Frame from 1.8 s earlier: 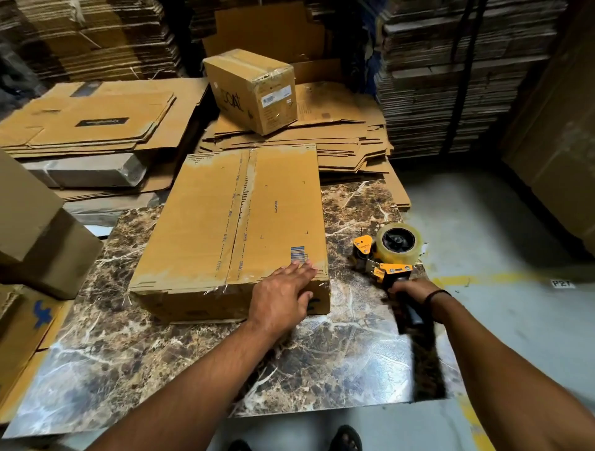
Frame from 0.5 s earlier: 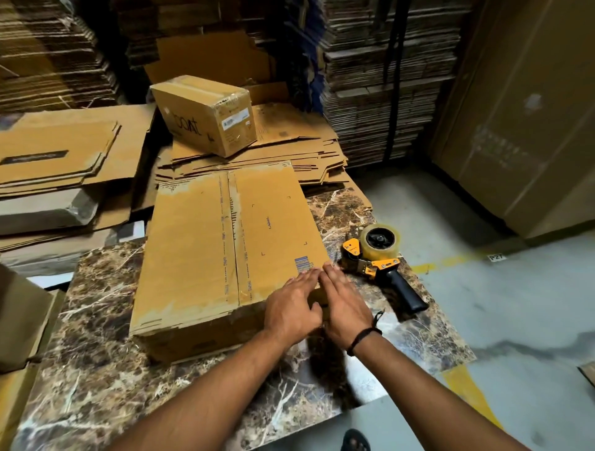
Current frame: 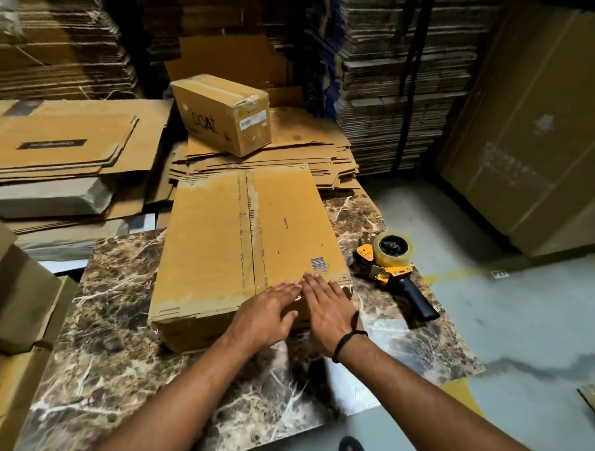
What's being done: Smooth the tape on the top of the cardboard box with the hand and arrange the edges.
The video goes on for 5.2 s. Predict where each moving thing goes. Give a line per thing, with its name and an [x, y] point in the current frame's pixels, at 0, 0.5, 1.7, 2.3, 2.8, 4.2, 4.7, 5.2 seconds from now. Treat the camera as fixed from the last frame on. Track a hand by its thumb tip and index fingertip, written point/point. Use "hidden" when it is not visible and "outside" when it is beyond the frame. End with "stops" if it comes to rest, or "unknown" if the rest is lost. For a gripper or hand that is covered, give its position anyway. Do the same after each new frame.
left hand: [300, 306]/[301, 274] [275, 311]/[273, 279] [161, 325]/[158, 306] [212, 319]/[180, 328] [159, 316]/[174, 333] [184, 320]/[164, 315] [221, 308]/[205, 291] [226, 310]/[207, 297]
right hand: [306, 308]/[302, 272] [288, 320]/[278, 276] [239, 334]/[222, 287] [233, 330]/[221, 286] [236, 331]/[221, 285] [204, 319]/[227, 299] [235, 301]/[258, 292] [241, 302]/[259, 296]

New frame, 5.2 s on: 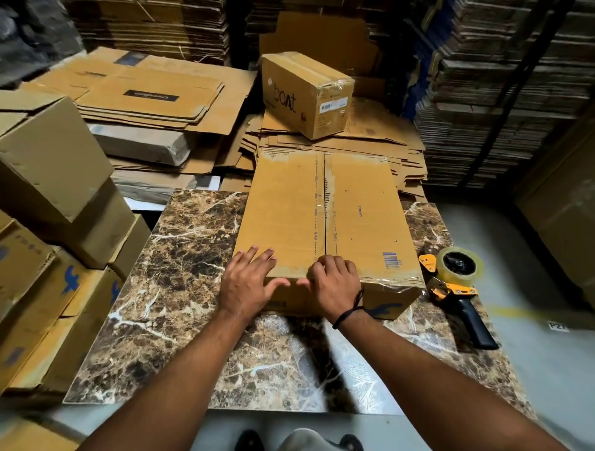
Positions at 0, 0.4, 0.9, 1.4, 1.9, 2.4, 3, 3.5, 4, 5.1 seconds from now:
left hand: [289, 281]/[271, 264] [326, 278]/[311, 259] [331, 280]/[312, 268] [360, 287]/[346, 258] [368, 286]/[343, 270] [386, 286]/[369, 261] [383, 284]/[367, 265] [384, 283]/[370, 263] [395, 284]/[367, 266] [383, 286]/[369, 263]
right hand: [303, 276]/[319, 276] [339, 269]/[350, 272] [338, 277]/[357, 276] [371, 276]/[391, 272] [387, 282]/[400, 277] [418, 295]/[429, 274] [389, 288]/[424, 285] [420, 284]/[416, 271] [406, 292]/[417, 279] [405, 283]/[419, 284]

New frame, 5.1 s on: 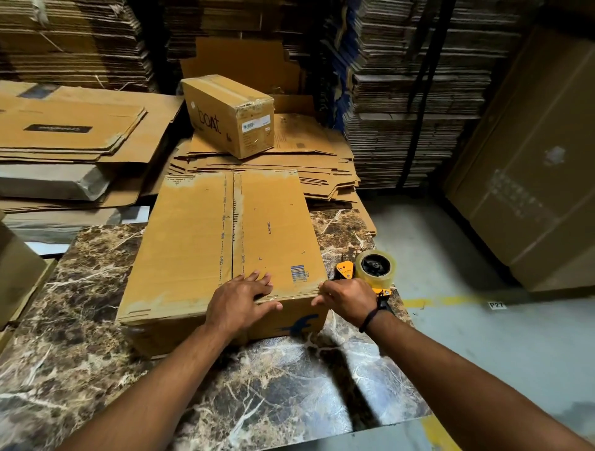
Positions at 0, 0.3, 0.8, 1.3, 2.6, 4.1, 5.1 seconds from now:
large flat cardboard box: [228, 255] [228, 255] [228, 255] [228, 255] [190, 262] [199, 259] [197, 281]
left hand: [283, 304]/[274, 281] [247, 318]/[243, 259] [231, 317]/[223, 263] [212, 313]/[219, 281] [126, 276]/[118, 250] [125, 257]/[101, 239] [105, 307]/[88, 275]
right hand: [309, 297]/[326, 295] [267, 267]/[285, 269] [219, 316]/[227, 288] [289, 256]/[312, 229] [261, 242]/[295, 226] [259, 220]/[269, 203] [298, 287]/[307, 264]

